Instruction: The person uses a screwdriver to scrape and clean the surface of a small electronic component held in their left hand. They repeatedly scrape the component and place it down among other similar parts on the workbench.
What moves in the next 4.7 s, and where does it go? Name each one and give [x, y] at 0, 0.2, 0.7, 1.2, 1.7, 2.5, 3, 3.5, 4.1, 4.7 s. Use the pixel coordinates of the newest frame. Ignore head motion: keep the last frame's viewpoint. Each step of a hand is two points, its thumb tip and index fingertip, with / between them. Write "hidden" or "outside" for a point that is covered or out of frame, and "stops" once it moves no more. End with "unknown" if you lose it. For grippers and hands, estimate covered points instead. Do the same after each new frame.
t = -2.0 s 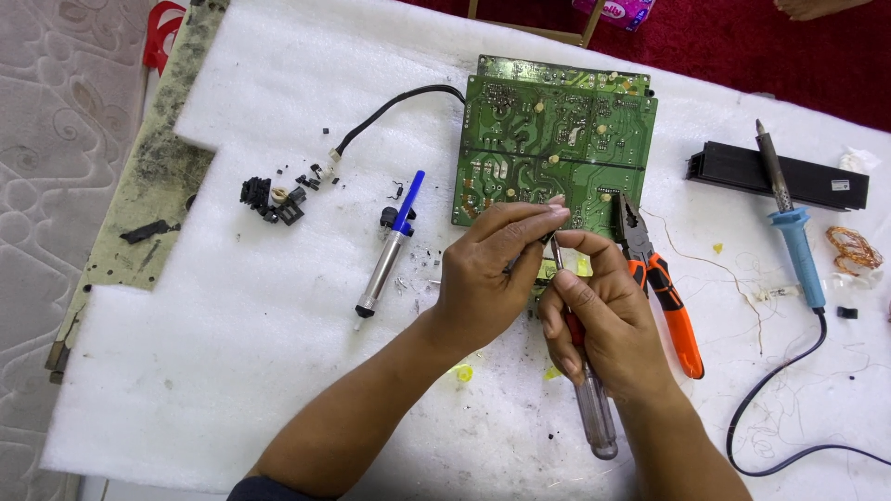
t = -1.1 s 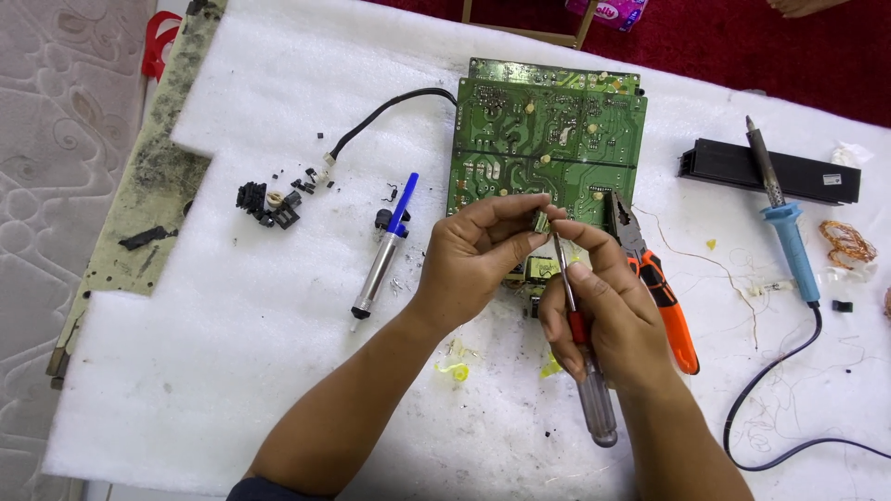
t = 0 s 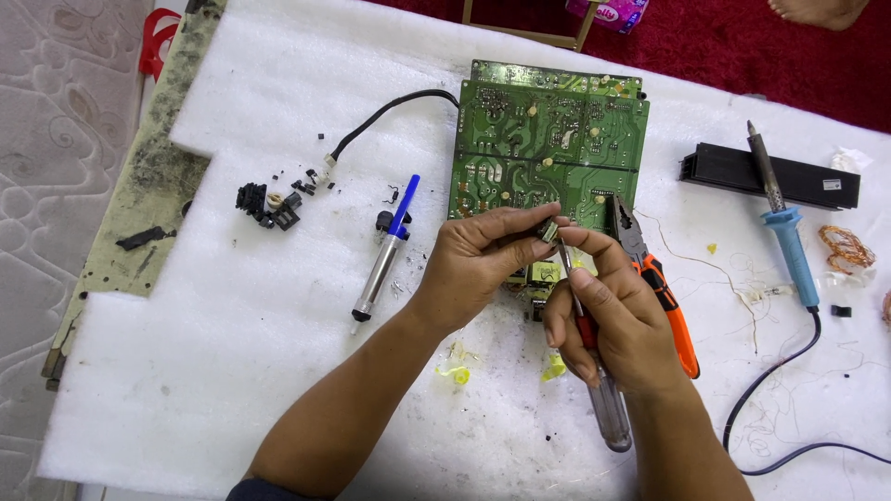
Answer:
screwdriver with clear and red handle: [589, 342] [590, 346] [587, 347] [586, 345] [574, 331] [608, 327] [581, 340] [575, 334] [581, 336] [583, 344]
right hand: [579, 274]/[559, 235] [583, 272]/[561, 231] [583, 274]/[562, 231] [580, 276]/[561, 234] [572, 269]/[558, 234] [611, 261]/[602, 221] [574, 277]/[559, 231] [575, 272]/[560, 237] [576, 269]/[561, 235] [573, 275]/[556, 233]

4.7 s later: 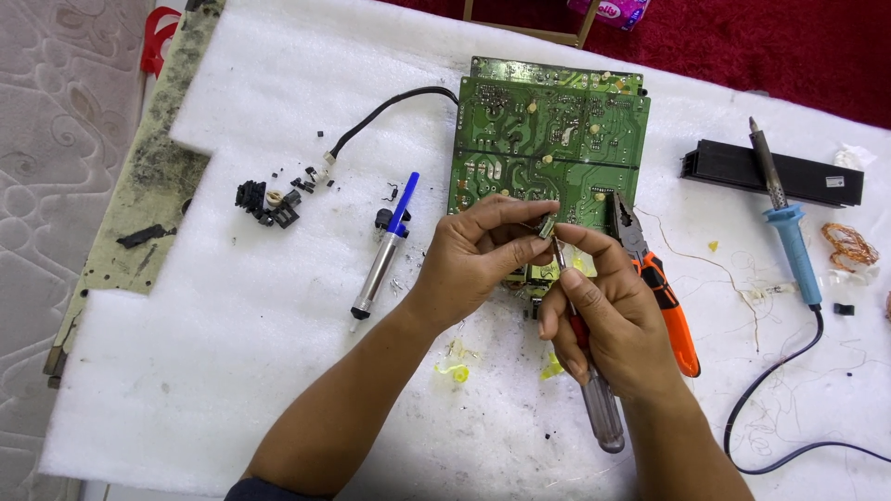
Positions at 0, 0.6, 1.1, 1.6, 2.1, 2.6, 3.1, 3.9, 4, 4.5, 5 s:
screwdriver with clear and red handle: [582, 342] [579, 335] [645, 311] [579, 346] [576, 339] [581, 342] [590, 334] [587, 345] [583, 345] [580, 338] [585, 333]
left hand: [546, 241]/[549, 200] [545, 244]/[552, 206] [534, 253]/[547, 218] [539, 252]/[543, 223] [537, 250]/[541, 219] [546, 251]/[544, 222] [535, 244]/[548, 229] [537, 232]/[544, 208] [539, 234]/[543, 214] [550, 242]/[546, 217] [548, 256]/[545, 236]
right hand: [572, 273]/[554, 231] [575, 268]/[559, 232] [654, 234]/[649, 198] [563, 284]/[546, 248] [569, 273]/[552, 239] [569, 275]/[552, 241] [580, 267]/[562, 233] [570, 288]/[561, 229] [564, 288]/[559, 230] [566, 282]/[552, 244] [575, 276]/[562, 239]

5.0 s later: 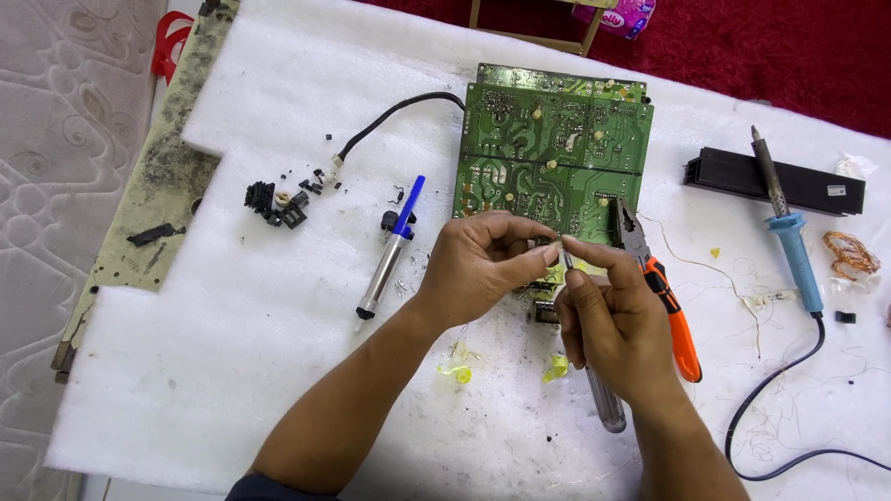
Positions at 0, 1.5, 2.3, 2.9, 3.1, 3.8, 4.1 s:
screwdriver with clear and red handle: [588, 335] [593, 329] [605, 326] [600, 327] [614, 327] [622, 314] [613, 312]
small black bobbin component: [551, 246] [549, 242] [553, 252] [552, 233] [557, 243] [564, 261] [546, 224]
thin strip of yellow tape: hidden hidden hidden [560, 235] [567, 242] [579, 240] [556, 225]
left hand: [552, 260]/[549, 239] [551, 259]/[554, 229] [550, 258]/[559, 238] [545, 239]/[551, 218] [551, 248]/[558, 230] [559, 266]/[565, 246] [535, 230]/[540, 212]
right hand: [579, 279]/[566, 243] [567, 291]/[564, 242] [583, 264]/[566, 234] [591, 289]/[565, 258] [601, 275]/[580, 241] [607, 254]/[603, 221] [587, 264]/[571, 239]

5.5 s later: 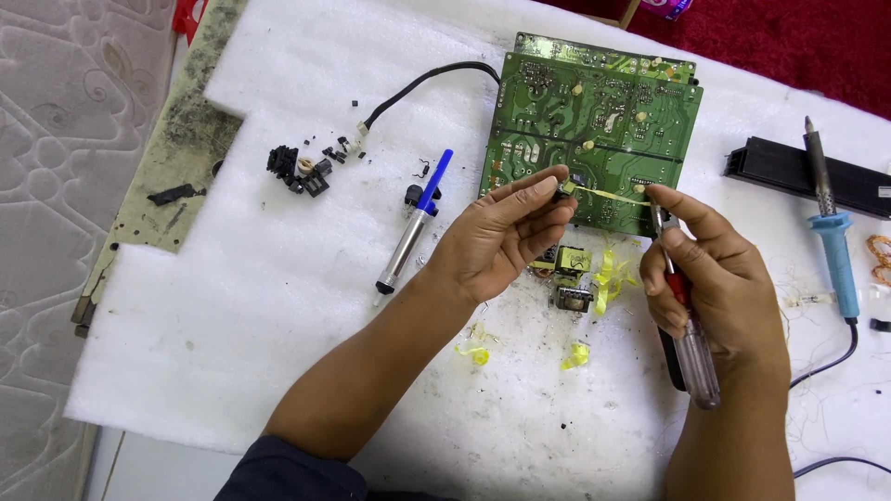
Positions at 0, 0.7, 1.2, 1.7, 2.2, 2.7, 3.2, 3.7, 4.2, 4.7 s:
screwdriver with clear and red handle: [678, 296] [676, 314] [644, 305] [633, 297] [647, 294] [663, 278] [658, 231] [704, 235] [652, 249] [630, 257]
small black bobbin component: [564, 188] [460, 118] [355, 67] [336, 98] [321, 125] stops
black transformer with yellow tape band: [541, 252] [541, 252] [541, 252] [541, 252] [547, 249] [554, 230] [535, 245] stops
small copper wire coil: hidden [543, 269] [543, 269] [543, 269] [543, 269] [543, 269] [543, 269] [550, 262] [591, 228] [558, 181]
left hand: [547, 192]/[562, 172] [450, 117]/[455, 118] [366, 80]/[349, 54] [349, 105]/[327, 91] [534, 269]/[562, 218] [546, 244]/[560, 207] [521, 259]/[533, 224] [540, 270]/[546, 263] [583, 240]/[597, 217] [550, 186]/[563, 165]
right hand: [666, 235]/[647, 187] [662, 258]/[620, 225] [592, 266]/[605, 232] [581, 269]/[586, 248] [598, 258]/[603, 228] [689, 248]/[648, 229] [639, 225]/[629, 211] [727, 215]/[685, 198] [649, 235]/[635, 233] [625, 236]/[605, 238]

